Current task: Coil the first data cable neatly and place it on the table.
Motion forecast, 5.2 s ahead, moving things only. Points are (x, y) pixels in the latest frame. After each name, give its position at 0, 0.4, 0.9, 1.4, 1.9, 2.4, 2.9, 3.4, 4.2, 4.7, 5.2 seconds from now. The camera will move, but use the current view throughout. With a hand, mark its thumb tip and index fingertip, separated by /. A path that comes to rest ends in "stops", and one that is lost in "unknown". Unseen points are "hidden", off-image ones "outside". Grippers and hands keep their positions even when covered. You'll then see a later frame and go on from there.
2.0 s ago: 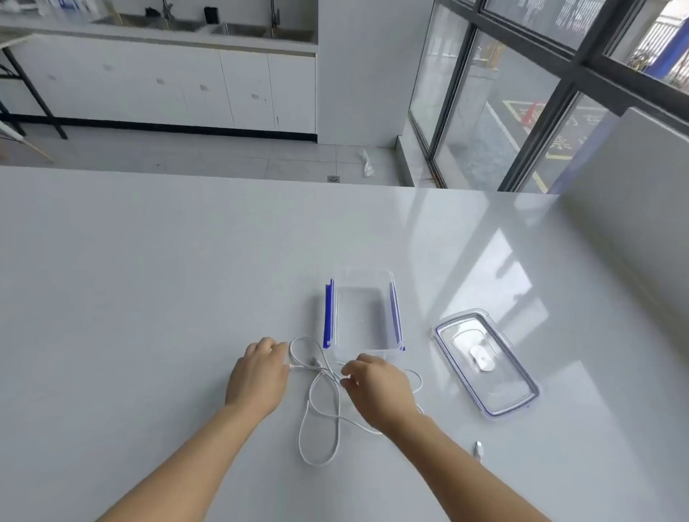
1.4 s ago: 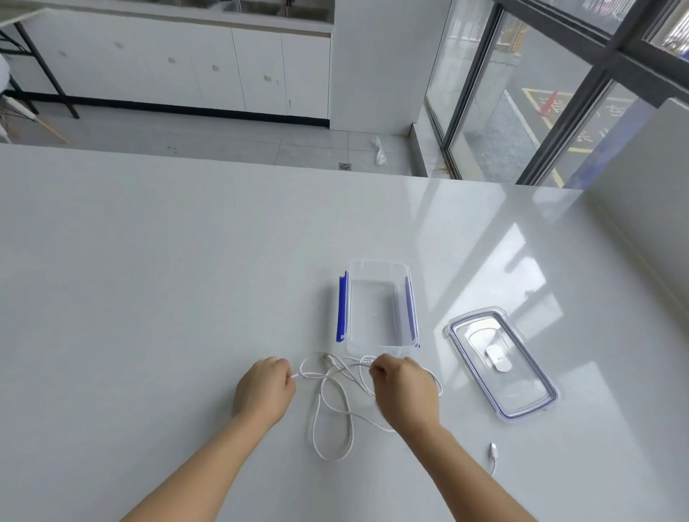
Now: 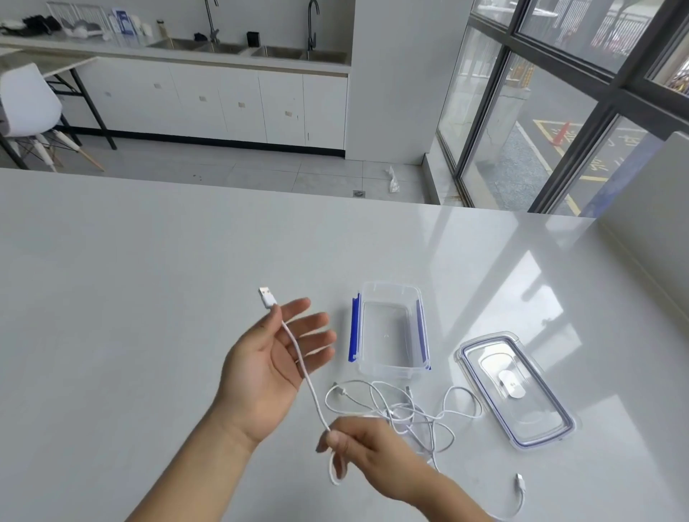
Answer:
white USB data cable: (315, 404) (351, 358) (371, 371) (372, 313) (411, 327) (383, 299) (346, 329) (357, 360) (349, 317) (377, 377) (377, 339)
left hand: (280, 309)/(312, 308) (181, 241)/(204, 239) (344, 329)/(362, 350) (229, 270)/(242, 280) (292, 260)/(313, 275) (358, 332)/(370, 350) (329, 287)/(362, 288) (382, 332)/(401, 364) (329, 276)/(372, 274) (395, 306)/(412, 395) (345, 279)/(418, 325)
right hand: (323, 434)/(324, 452) (385, 378)/(393, 390) (381, 307)/(380, 325) (425, 339)/(438, 354) (470, 295)/(486, 306) (439, 268)/(441, 281) (380, 380)/(369, 382) (406, 361)/(423, 371) (373, 379)/(370, 388) (398, 330)/(419, 338) (383, 336)/(379, 326)

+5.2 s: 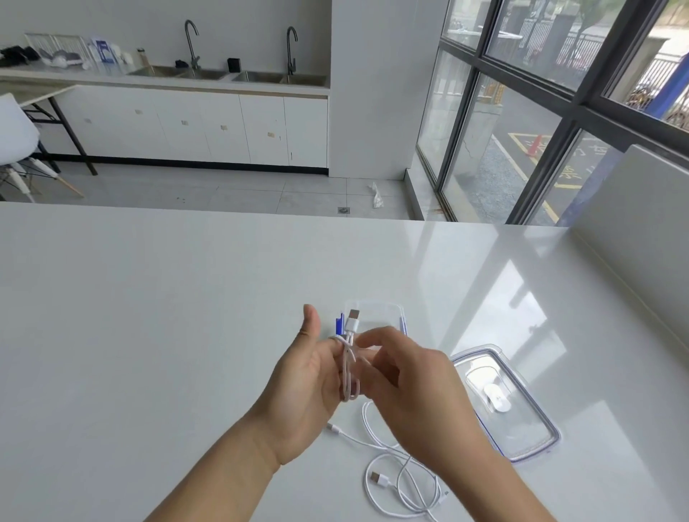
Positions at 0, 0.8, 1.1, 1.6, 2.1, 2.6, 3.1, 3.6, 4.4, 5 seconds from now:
white USB data cable: (350, 366) (362, 408) (356, 391) (352, 353) (359, 365) (380, 377) (389, 366) (385, 377) (406, 385) (394, 373)
left hand: (316, 306)/(391, 348) (368, 338)/(397, 430) (352, 328)/(395, 391) (353, 323)/(374, 325) (368, 342)/(373, 357) (415, 389)/(427, 398) (401, 361)/(397, 365) (373, 362)/(379, 373) (393, 367)/(405, 370) (378, 372)/(386, 381)
right hand: (356, 362)/(352, 352) (380, 358)/(389, 351) (370, 337)/(375, 337) (373, 407)/(371, 404) (388, 373)/(371, 373) (389, 379)/(386, 385) (407, 375)/(403, 373) (412, 372)/(413, 365) (414, 389)/(422, 362) (442, 363)/(454, 352)

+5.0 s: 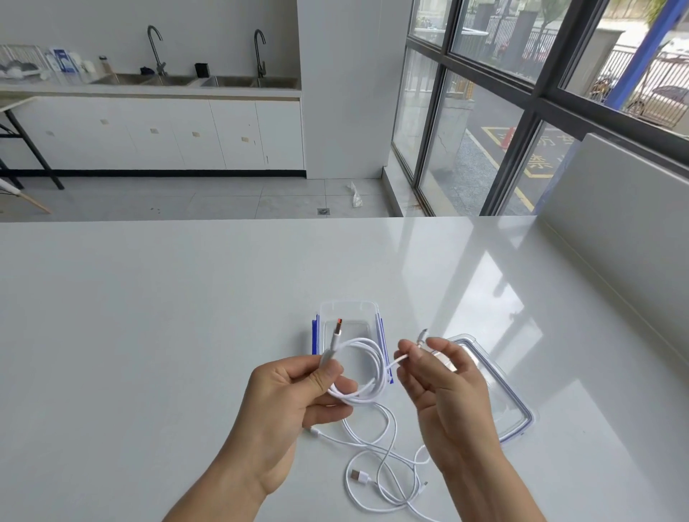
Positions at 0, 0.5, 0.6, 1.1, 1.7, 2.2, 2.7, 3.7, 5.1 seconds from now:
white USB data cable: (358, 369) (348, 364) (351, 366) (358, 378) (351, 369) (351, 391) (354, 391) (353, 384) (342, 389)
left hand: (340, 369)/(350, 377) (329, 357)/(339, 364) (332, 360)/(341, 364) (349, 373)/(362, 376) (332, 368)/(342, 375) (337, 377)/(345, 387) (340, 375)/(349, 378) (339, 369)/(346, 380) (327, 379)/(326, 370)
right hand: (407, 356)/(418, 343) (396, 373)/(393, 363) (382, 373)/(374, 368) (364, 366)/(354, 346) (388, 352)/(404, 343) (374, 372)/(370, 371) (365, 374)/(370, 367) (378, 376)/(369, 348) (354, 377)/(345, 366)

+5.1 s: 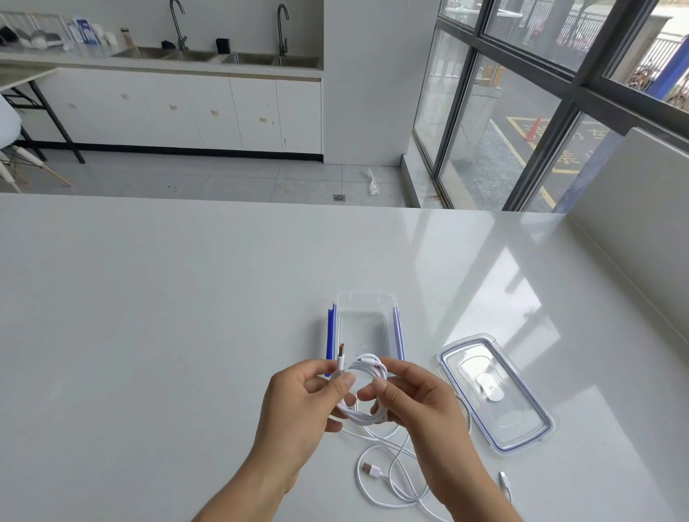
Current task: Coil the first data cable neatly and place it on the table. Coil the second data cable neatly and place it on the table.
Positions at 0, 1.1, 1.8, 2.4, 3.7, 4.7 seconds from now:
white USB data cable: (364, 389) (311, 408) (242, 375) (246, 364) stops
white USB data cable: (382, 437) (382, 437) (382, 437) (382, 437) (398, 439) (354, 413)
left hand: (347, 375)/(345, 366) (286, 415)/(293, 387) (231, 386)/(238, 373) (224, 372)/(227, 355) (338, 436)/(339, 436) (284, 321)/(313, 328)
right hand: (377, 377)/(367, 364) (328, 395)/(323, 389) (266, 374)/(258, 368) (275, 362)/(268, 353) (422, 467)/(411, 460) (368, 409)/(369, 411)

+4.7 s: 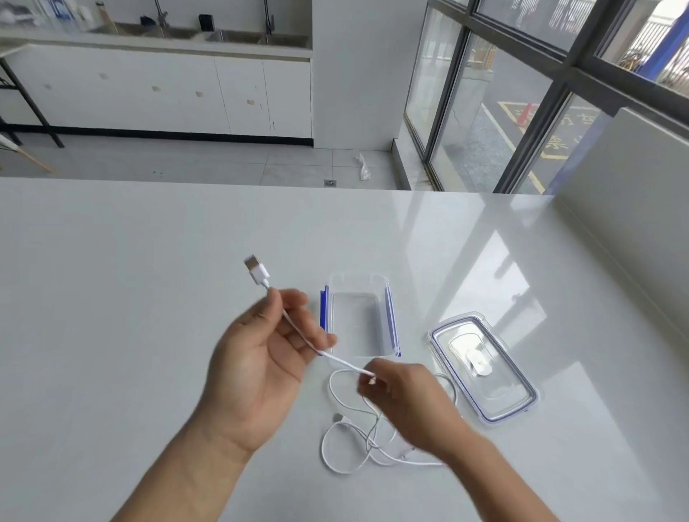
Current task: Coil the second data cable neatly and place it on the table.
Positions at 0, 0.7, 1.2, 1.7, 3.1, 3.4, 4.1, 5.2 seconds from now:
white USB data cable: (350, 368) (324, 443) (367, 352) (345, 340) (266, 321) (271, 347) (348, 338) (310, 379)
white USB data cable: (361, 443) (361, 443) (361, 443) (361, 443) (428, 389) (430, 395) (373, 429) (373, 429)
left hand: (277, 294)/(307, 299) (320, 306)/(344, 300) (352, 348)/(366, 372) (332, 307)/(364, 306) unknown
right hand: (362, 382)/(363, 384) (387, 458)/(379, 443) (372, 298)/(380, 315) (353, 371)/(362, 384) (445, 380)/(450, 367) (435, 384)/(439, 380) (375, 356)/(379, 347) (339, 395)/(321, 344)

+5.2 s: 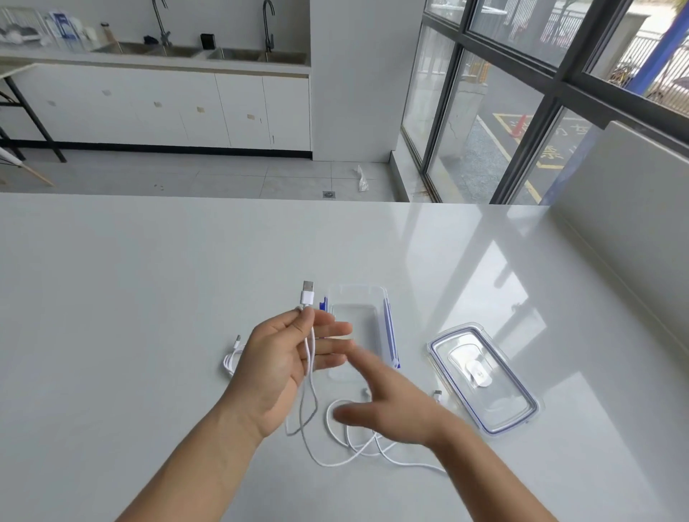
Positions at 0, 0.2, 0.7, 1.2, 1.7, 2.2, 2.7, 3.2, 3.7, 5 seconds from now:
white USB data cable: (308, 393) (312, 344) (318, 387) (316, 353) (309, 334) (316, 372) (303, 341) (292, 333) (298, 360) (318, 345)
left hand: (310, 310)/(332, 324) (304, 299)/(333, 304) (340, 366)/(353, 397) (322, 335)/(350, 342) (279, 295)/(327, 288) (332, 363)/(356, 365) (314, 345)/(334, 333) (290, 310)/(305, 289) (304, 332)/(315, 349) (311, 299)/(319, 328)
right hand: (338, 408)/(320, 357) (308, 381)/(296, 407) (335, 346)/(352, 358) (335, 349)/(335, 362) (322, 389)/(336, 410) (360, 357)/(380, 372) (335, 340)/(339, 343) (308, 387)/(317, 414) (354, 371)/(372, 382) (335, 385)/(333, 386)

